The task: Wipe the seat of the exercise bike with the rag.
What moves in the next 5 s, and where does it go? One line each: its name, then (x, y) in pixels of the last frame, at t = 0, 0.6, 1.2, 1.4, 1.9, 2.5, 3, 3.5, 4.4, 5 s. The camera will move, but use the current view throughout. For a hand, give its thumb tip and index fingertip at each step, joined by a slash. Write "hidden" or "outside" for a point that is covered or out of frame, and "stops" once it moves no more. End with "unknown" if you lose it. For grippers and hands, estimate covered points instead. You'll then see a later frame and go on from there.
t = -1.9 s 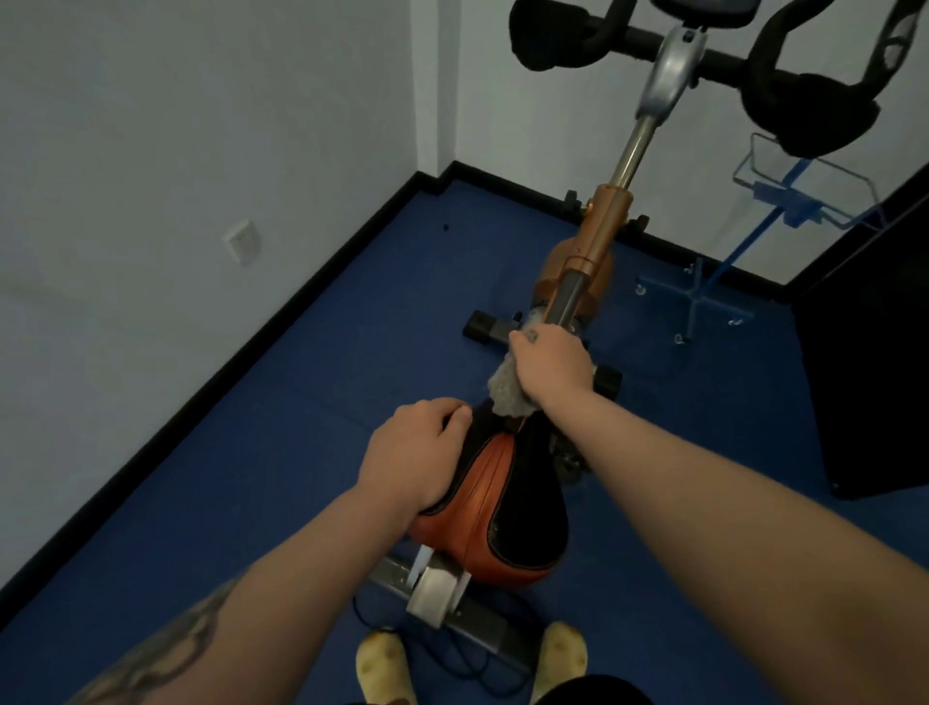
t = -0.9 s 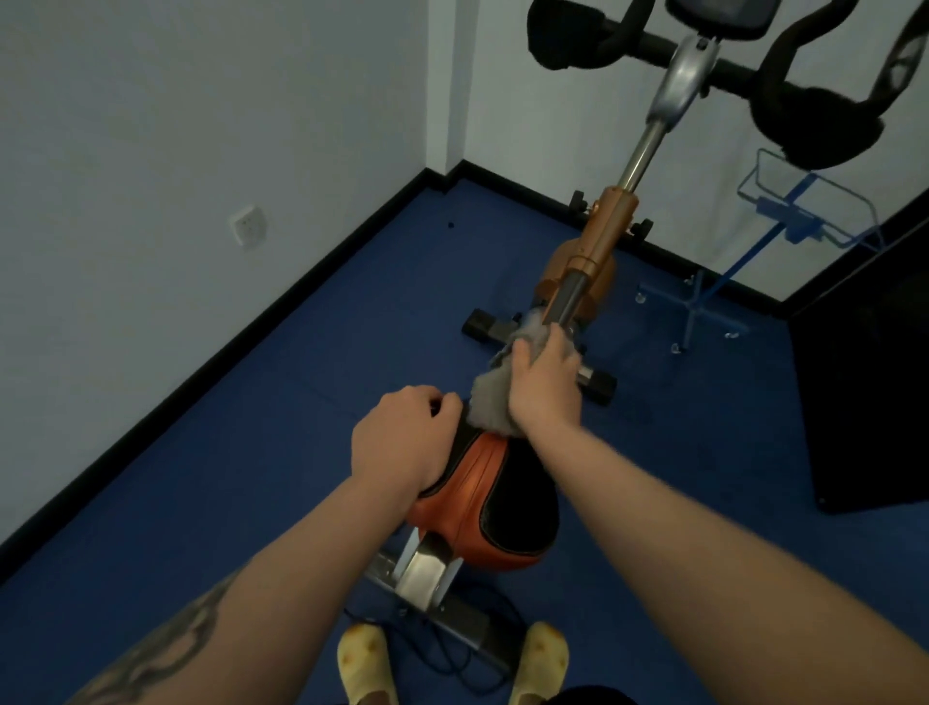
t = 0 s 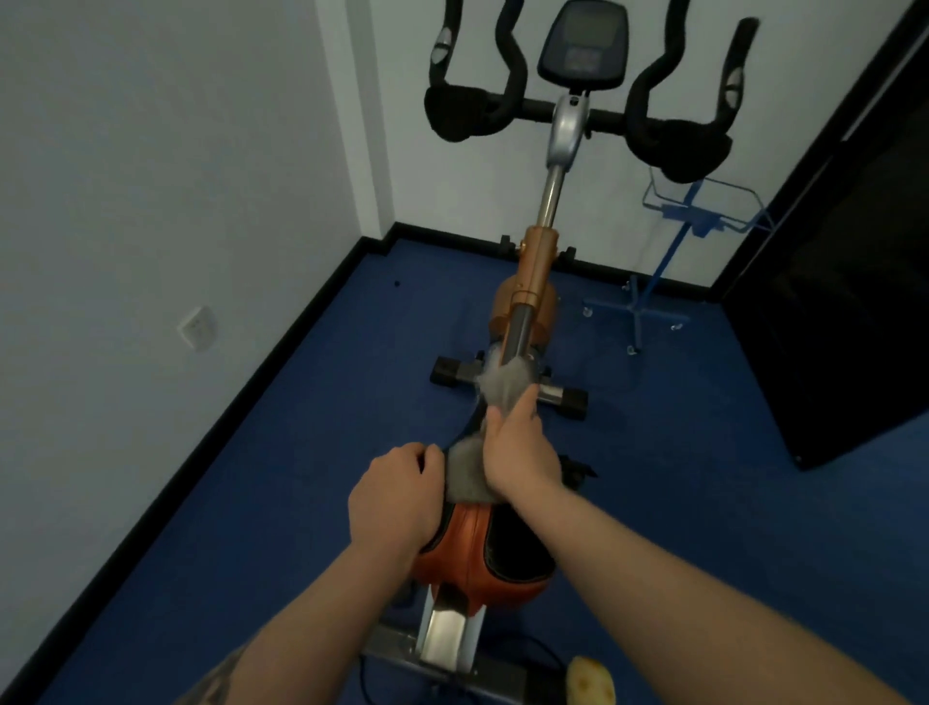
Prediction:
grey rag: (486, 429) (496, 495) (500, 483) (494, 512) (497, 523) (491, 468) (487, 466) (493, 442) (494, 465) (616, 572)
left hand: (424, 443)/(427, 487) (426, 446)/(443, 466) (424, 448)/(445, 456) (423, 450)/(447, 468) (425, 448)/(448, 466) (426, 449)/(448, 463) (426, 450)/(448, 460) (391, 460)/(427, 472) (400, 470)/(416, 448) (605, 527)/(615, 497)
right hand: (496, 405)/(534, 386) (508, 483)/(520, 444) (521, 432)/(524, 451) (502, 480)/(518, 475) (508, 493)/(510, 480) (491, 433)/(525, 400) (498, 432)/(532, 415) (413, 484)/(409, 433) (489, 470)/(524, 423) (624, 539)/(612, 534)

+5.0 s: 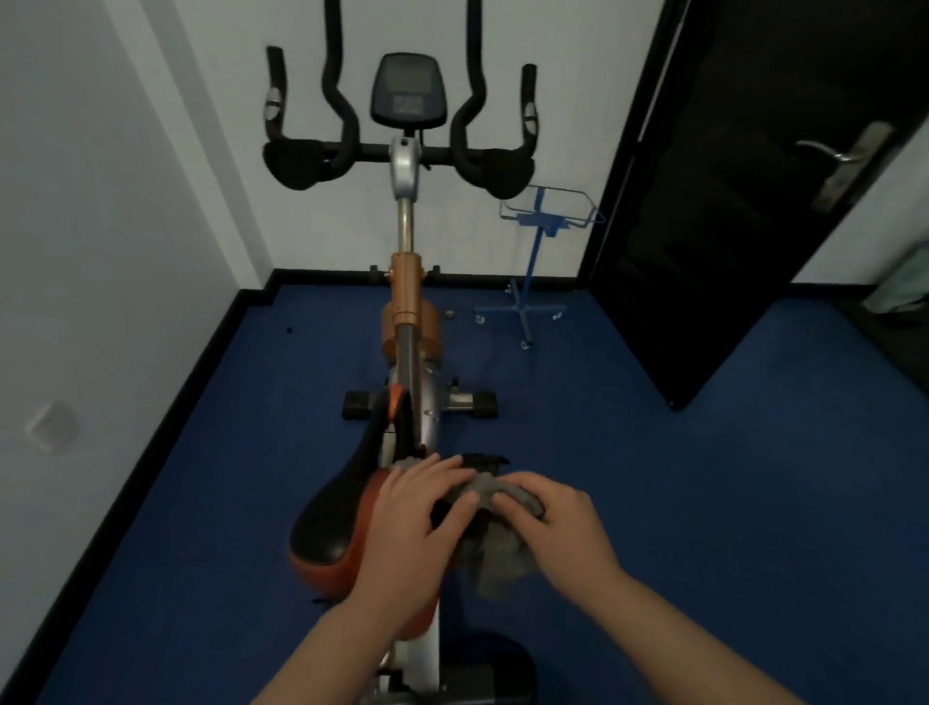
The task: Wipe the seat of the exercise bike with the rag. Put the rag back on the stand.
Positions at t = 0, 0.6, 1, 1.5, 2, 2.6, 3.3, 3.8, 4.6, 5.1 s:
grey rag: (491, 523) (766, 526) (797, 456) (747, 329) (702, 271) (679, 196) (619, 162) (604, 141) (583, 123) (582, 124)
left hand: (474, 489)/(480, 464) (732, 510)/(728, 499) (732, 420)/(733, 404) (704, 305)/(701, 328) (701, 240)/(694, 243) (664, 177)/(665, 176) (595, 151)/(595, 151) (587, 126)/(580, 133) (555, 118)/(555, 122) (557, 115)/(554, 120)
right hand: (494, 496)/(484, 494) (778, 510)/(772, 514) (798, 429)/(804, 440) (741, 300)/(755, 308) (699, 256)/(688, 255) (684, 187)/(694, 196) (632, 154)/(627, 162) (616, 135)/(615, 139) (594, 124)/(597, 113) (594, 116)/(595, 119)

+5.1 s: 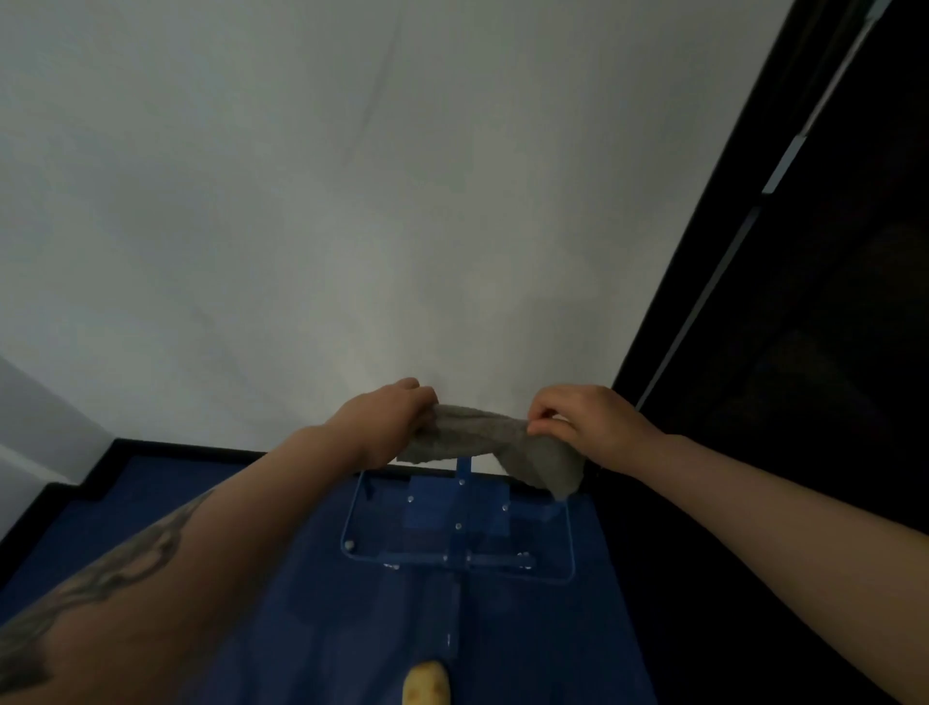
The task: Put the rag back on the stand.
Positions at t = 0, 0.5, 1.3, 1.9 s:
grey rag: (493, 442) (490, 437) (493, 459) (484, 472)
left hand: (427, 410)/(424, 415) (447, 404)/(435, 430) (469, 441)/(464, 401) (435, 453)/(438, 448)
right hand: (527, 426)/(534, 425) (537, 399)/(536, 409) (503, 429)/(491, 427) (483, 454)/(488, 452)

